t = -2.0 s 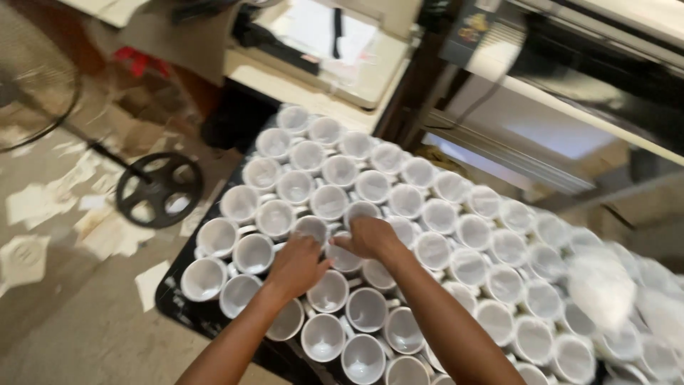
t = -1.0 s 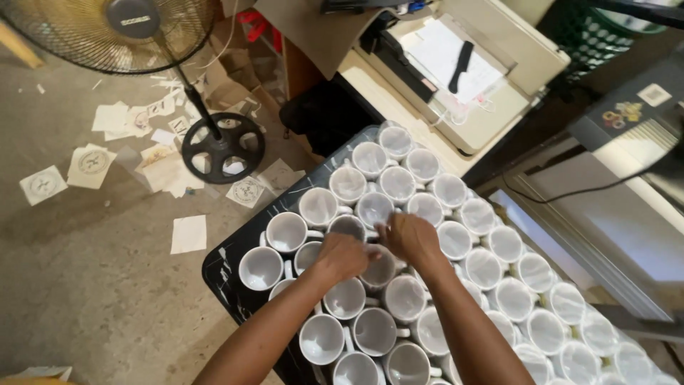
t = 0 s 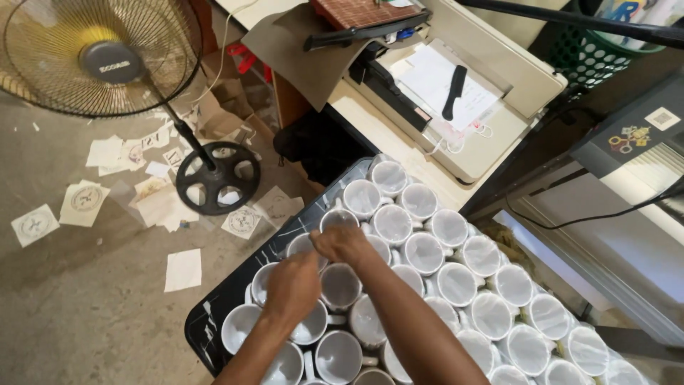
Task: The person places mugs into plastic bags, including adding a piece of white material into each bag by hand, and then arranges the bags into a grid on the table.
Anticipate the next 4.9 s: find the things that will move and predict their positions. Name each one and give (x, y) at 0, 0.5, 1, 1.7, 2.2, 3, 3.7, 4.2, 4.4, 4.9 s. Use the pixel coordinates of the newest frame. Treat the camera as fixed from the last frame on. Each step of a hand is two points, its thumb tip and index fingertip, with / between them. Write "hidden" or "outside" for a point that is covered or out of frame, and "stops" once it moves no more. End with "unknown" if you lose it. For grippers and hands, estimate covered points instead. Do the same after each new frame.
left hand: (313, 270)/(315, 268) (373, 207)/(362, 194) (415, 224)/(405, 215) outside outside outside outside outside outside outside
right hand: (314, 230)/(330, 251) (384, 313)/(387, 296) (538, 379)/(546, 376) (536, 338)/(533, 360) outside outside outside outside outside outside

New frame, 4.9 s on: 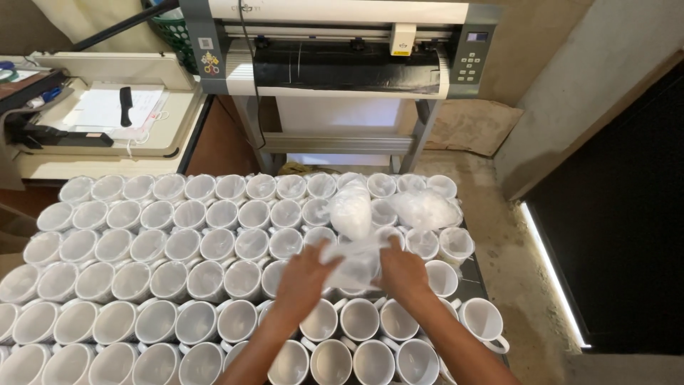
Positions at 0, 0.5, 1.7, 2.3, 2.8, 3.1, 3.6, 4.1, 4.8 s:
white mug with yellow printed design: (439, 279) (428, 278) (399, 265) (396, 238) (406, 247) (392, 251) (363, 267) (363, 289) (351, 274)
clear plastic bag: (354, 264) (343, 269) (385, 267) (396, 235) (410, 257) (402, 261) (377, 273) (364, 280) (354, 261)
left hand: (322, 275)/(340, 258) (309, 283)/(316, 252) (367, 279)/(375, 237) (392, 299)/(413, 277) (379, 280)/(387, 255) (370, 235)/(371, 213) (349, 249)/(367, 246) (335, 264)/(363, 261) (327, 262)/(355, 252)
right hand: (375, 282)/(386, 249) (418, 265)/(425, 270) (397, 292)/(395, 285) (413, 249)/(401, 240) (410, 258)/(400, 249) (399, 269)/(394, 255) (389, 281)/(383, 272) (386, 235)/(388, 226) (383, 271)/(388, 225)

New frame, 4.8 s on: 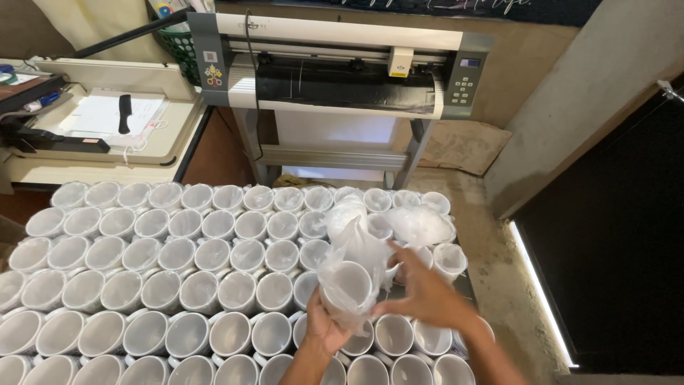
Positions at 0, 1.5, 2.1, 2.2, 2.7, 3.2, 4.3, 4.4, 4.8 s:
white mug with yellow printed design: (346, 291) (367, 310) (368, 313) (369, 313) (359, 297) (351, 270) (375, 278) (380, 282) (399, 285)
clear plastic bag: (349, 278) (366, 297) (367, 306) (369, 309) (358, 295) (350, 270) (373, 280) (378, 283) (395, 287)
left hand: (323, 279)/(351, 269) (347, 284)/(379, 281) (347, 284)/(378, 285) (347, 285)/(379, 288) (337, 281)/(365, 283) (322, 254)/(349, 253) (352, 257)/(375, 265) (359, 258)/(383, 271) (352, 299)/(346, 274)
right hand: (380, 289)/(385, 243) (374, 263)/(371, 262) (383, 299)/(368, 283) (386, 302)/(370, 290) (339, 331)/(356, 305) (356, 298)/(357, 274) (376, 302)/(388, 244) (382, 308)/(389, 249) (393, 294)/(414, 257)

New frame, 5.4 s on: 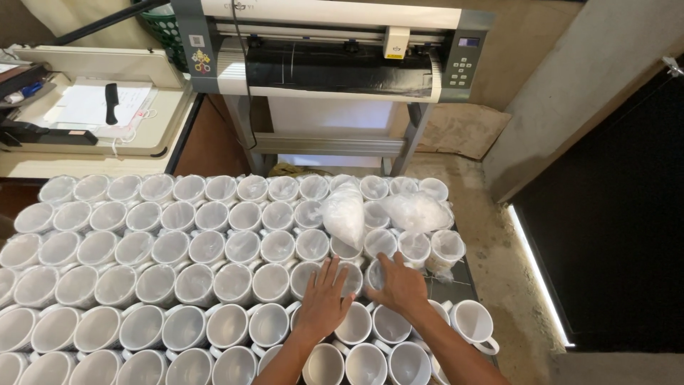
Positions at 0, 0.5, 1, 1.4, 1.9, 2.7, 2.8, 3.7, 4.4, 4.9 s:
clear plastic bag: (381, 277) (382, 276) (389, 277) (394, 273) (395, 272) (395, 272) (396, 272) (387, 282) stops
plastic pouch of white material: (343, 214) (343, 214) (343, 214) (343, 214) (343, 214) (343, 214) (343, 214) (343, 214) (341, 213) (365, 296)
left hand: (352, 295)/(345, 266) (353, 294)/(345, 266) (362, 293)/(369, 275) (370, 290)/(371, 288) (376, 295)/(377, 288) (382, 297)/(377, 291) (379, 296)/(376, 290) (375, 296)/(375, 278) (369, 295)/(368, 273) (351, 290)/(343, 269)
right hand: (367, 291)/(382, 252) (366, 292)/(382, 256) (407, 276)/(413, 279) (398, 277)/(404, 281) (398, 276)/(405, 280) (398, 271)/(401, 268) (399, 271)/(402, 269) (399, 272)/(405, 270) (349, 236)/(351, 204) (384, 296)/(379, 268)

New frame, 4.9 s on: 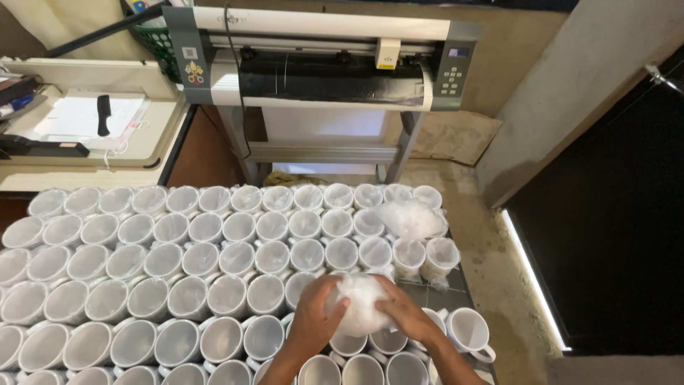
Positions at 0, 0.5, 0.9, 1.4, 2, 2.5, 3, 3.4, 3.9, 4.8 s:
plastic pouch of white material: (358, 303) (353, 321) (356, 319) (354, 321) (354, 317) (344, 267) (344, 269) (345, 269) (344, 271) (340, 280)
left hand: (342, 298)/(335, 277) (354, 317)/(342, 299) (350, 320)/(346, 310) (349, 323)/(343, 317) (344, 320)/(347, 311) (335, 261)/(335, 257) (339, 266)/(340, 262) (343, 266)/(340, 263) (336, 268)/(334, 266) (336, 273)/(338, 268)
right hand: (377, 303)/(371, 275) (356, 311)/(355, 301) (360, 334)/(362, 328) (358, 321)/(352, 311) (361, 317)/(360, 310) (352, 264)/(348, 255) (349, 266)/(349, 261) (349, 263)/(349, 260) (349, 263)/(349, 259) (343, 272)/(343, 265)

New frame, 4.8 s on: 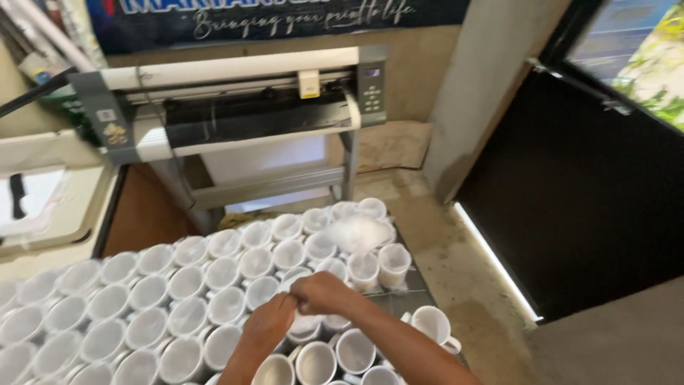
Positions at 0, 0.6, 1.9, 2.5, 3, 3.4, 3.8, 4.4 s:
left hand: (295, 308)/(295, 302) (294, 306)/(288, 301) (298, 298)/(293, 295) (300, 310)/(294, 302) (294, 300)/(291, 296) (295, 300)/(291, 295) (288, 315)/(285, 296) (283, 299)/(280, 295)
right hand: (301, 305)/(300, 298) (297, 301)/(303, 295) (298, 296)/(299, 288) (296, 299)/(300, 294) (302, 282)/(307, 282) (298, 290)/(303, 288) (299, 287)/(304, 285) (298, 302)/(302, 292)

